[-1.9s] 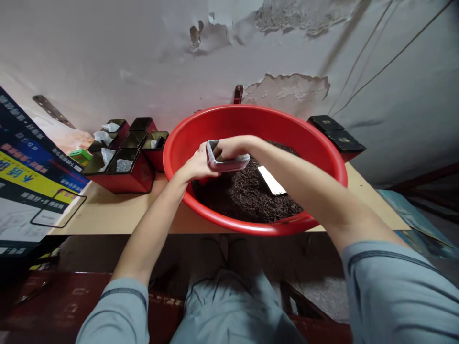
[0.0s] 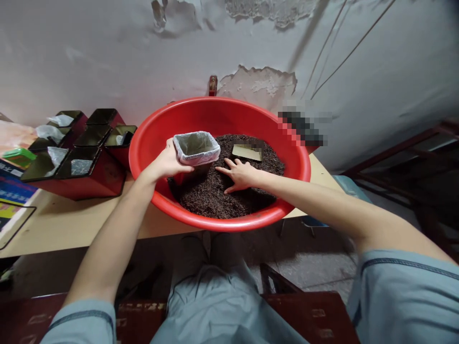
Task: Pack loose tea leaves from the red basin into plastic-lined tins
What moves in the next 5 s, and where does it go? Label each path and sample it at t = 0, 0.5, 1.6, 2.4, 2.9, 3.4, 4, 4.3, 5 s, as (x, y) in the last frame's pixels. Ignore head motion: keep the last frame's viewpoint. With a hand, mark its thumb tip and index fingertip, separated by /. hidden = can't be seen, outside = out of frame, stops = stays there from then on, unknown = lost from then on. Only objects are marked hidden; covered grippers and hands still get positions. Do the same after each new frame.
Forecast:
right hand: (224, 193)/(215, 168) (231, 187)/(220, 174) (184, 138)/(182, 131) (248, 211)/(233, 186) (248, 208)/(231, 187) (227, 155)/(216, 144) (211, 144)/(207, 136) (232, 214)/(220, 181) (234, 210)/(218, 192)

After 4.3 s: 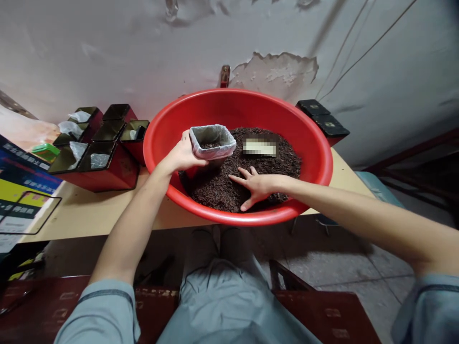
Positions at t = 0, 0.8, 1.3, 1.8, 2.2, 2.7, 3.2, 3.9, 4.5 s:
red rectangular tea tin: (211, 159) (211, 159) (212, 158) (211, 159) (212, 159) (212, 160) (211, 160) (211, 158) (210, 148)
clear plastic liner bag: (212, 142) (212, 143) (213, 143) (212, 145) (214, 142) (213, 143) (212, 143) (212, 143) (207, 130)
left hand: (207, 164)/(198, 131) (206, 164)/(197, 131) (207, 164)/(198, 132) (208, 162)/(201, 133) (206, 165)/(199, 133) (207, 164)/(200, 132) (206, 165)/(199, 132) (206, 163)/(198, 133) (207, 151)/(189, 125)
right hand: (244, 209)/(231, 175) (247, 205)/(229, 187) (251, 152)/(237, 141) (205, 128)/(197, 119) (257, 188)/(251, 172) (252, 209)/(248, 186) (256, 207)/(245, 186) (210, 125)/(205, 110) (217, 113)/(200, 94)

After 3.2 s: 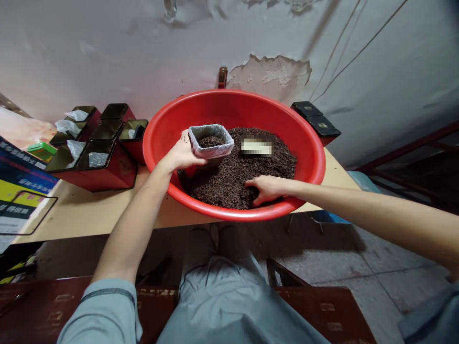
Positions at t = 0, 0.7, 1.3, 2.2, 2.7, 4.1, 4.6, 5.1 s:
red rectangular tea tin: (210, 159) (210, 157) (209, 147) (202, 141) (208, 152) (218, 157) stops
clear plastic liner bag: (211, 142) (211, 142) (206, 129) (198, 121) (208, 135) (217, 141) stops
left hand: (205, 164)/(198, 132) (205, 161)/(197, 133) (206, 150)/(189, 124) (201, 143)/(181, 120) (209, 157)/(192, 129) (213, 162)/(204, 129) stops
right hand: (254, 205)/(243, 185) (210, 124)/(204, 110) (216, 113)/(200, 94) (218, 199)/(212, 168) (224, 204)/(209, 182) (228, 134)/(215, 122) (244, 164)/(248, 161) (242, 197)/(233, 191)

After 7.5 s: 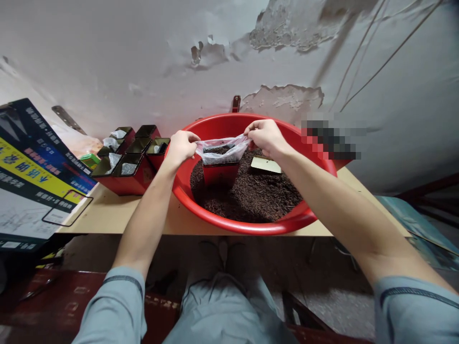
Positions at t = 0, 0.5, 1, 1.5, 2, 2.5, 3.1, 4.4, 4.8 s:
clear plastic liner bag: (222, 151) (221, 151) (222, 149) (225, 151) (220, 159) (230, 154) (231, 158) (224, 157) (229, 161)
left hand: (198, 146)/(202, 143) (213, 148)/(212, 147) (220, 146)/(219, 136) (229, 170)/(227, 149) (228, 171)/(219, 148) (236, 164)/(227, 143) (232, 160)/(228, 152) (227, 157)/(218, 139) (227, 160)/(216, 145)
right hand: (246, 139)/(243, 134) (225, 145)/(228, 145) (216, 158)/(217, 148) (225, 147)/(218, 150) (226, 157)/(220, 161) (226, 152)/(219, 151) (219, 140)/(227, 146) (233, 158)/(229, 157) (256, 175)/(252, 158)

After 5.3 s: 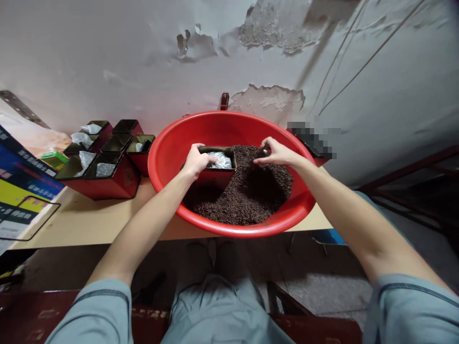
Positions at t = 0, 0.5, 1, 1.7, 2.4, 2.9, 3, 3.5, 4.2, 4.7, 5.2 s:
red rectangular tea tin: (216, 171) (215, 171) (214, 174) (214, 178) (231, 156) (307, 126) (355, 109) (332, 185) (336, 178) stops
black tin lid with gold inside: (264, 153) (259, 139) (219, 156) (218, 162) (240, 131) (351, 94) (417, 76) (344, 164) (353, 169) stops
red rectangular tea tin: (140, 153) (140, 153) (140, 153) (140, 153) (140, 153) (140, 153) (140, 153) (140, 153) (137, 153) (132, 99) (236, 155)
black tin lid with gold inside: hidden hidden hidden hidden hidden hidden hidden hidden hidden (139, 94) (257, 151)
clear plastic liner bag: (138, 146) (138, 146) (138, 146) (138, 146) (138, 146) (138, 146) (138, 146) (138, 146) (130, 118) (121, 87) (232, 153)
left hand: (217, 160)/(206, 146) (218, 161)/(208, 147) (212, 164)/(213, 148) (204, 151)/(206, 143) (191, 145)/(192, 139) (205, 171)/(207, 167) (205, 173)/(206, 169) (217, 164)/(217, 161) (143, 161)/(137, 157) (125, 115)/(126, 108) (211, 161)/(216, 159)
right hand: (254, 160)/(261, 146) (254, 161)/(258, 149) (222, 172)/(213, 148) (217, 176)/(209, 153) (221, 155)/(223, 112) (302, 126)/(339, 80) (349, 116)/(416, 69) (319, 170)/(345, 160) (241, 162)/(242, 149) (232, 182)/(227, 172) (255, 151)/(249, 149)

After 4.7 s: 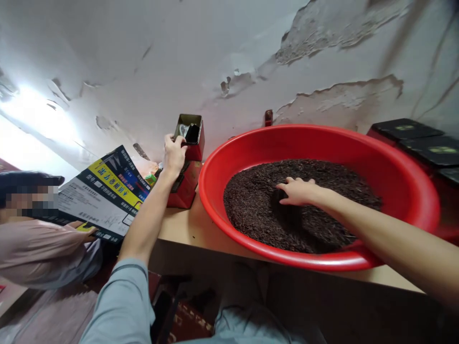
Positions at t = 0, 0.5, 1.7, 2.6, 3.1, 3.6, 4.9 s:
red rectangular tea tin: (189, 138) (275, 171) (270, 180) (269, 183) (274, 186) (270, 192) (277, 198)
black tin lid with gold inside: (193, 134) (308, 164) hidden (321, 194) stops
clear plastic liner bag: (184, 131) (273, 169) (275, 178) (287, 164) (331, 158) (278, 177) (280, 182)
left hand: (185, 148)/(186, 143) (251, 178)/(255, 176) (256, 196)/(265, 170) (261, 181)/(261, 180) (263, 180)/(267, 171) (271, 189)/(266, 162) (263, 174)/(271, 175)
right hand: (281, 199)/(275, 188) (308, 164)/(301, 162) unknown

